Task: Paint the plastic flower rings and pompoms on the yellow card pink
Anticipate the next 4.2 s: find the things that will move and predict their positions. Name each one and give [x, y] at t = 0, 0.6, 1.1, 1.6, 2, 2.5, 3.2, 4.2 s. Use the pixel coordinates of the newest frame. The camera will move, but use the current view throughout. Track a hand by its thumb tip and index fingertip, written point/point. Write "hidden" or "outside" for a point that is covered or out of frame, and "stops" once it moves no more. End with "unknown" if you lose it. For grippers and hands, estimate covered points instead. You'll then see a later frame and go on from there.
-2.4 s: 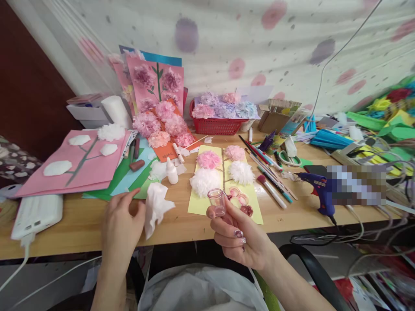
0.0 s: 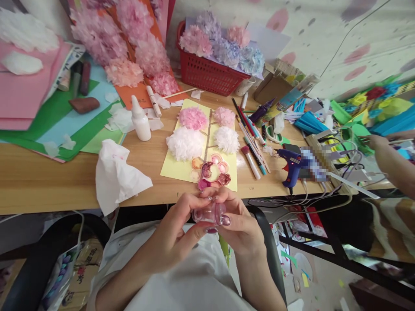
small clear pinkish plastic pot: [209, 213] [225, 221] [249, 179] [233, 175] [225, 176] [222, 177] [252, 173] [227, 157]
flower-shaped ring of plastic paint pots: [211, 173] [211, 173] [211, 173] [211, 173] [211, 173] [212, 171] [224, 176] [224, 175]
left hand: [207, 220]/[208, 207] [219, 226]/[228, 209] unknown
right hand: [219, 222]/[219, 203] [238, 204]/[211, 194] [251, 185]/[259, 168] [241, 181]/[237, 165] [233, 180]/[225, 165] [231, 183]/[221, 170] [262, 164]/[250, 164] [229, 151]/[230, 151]

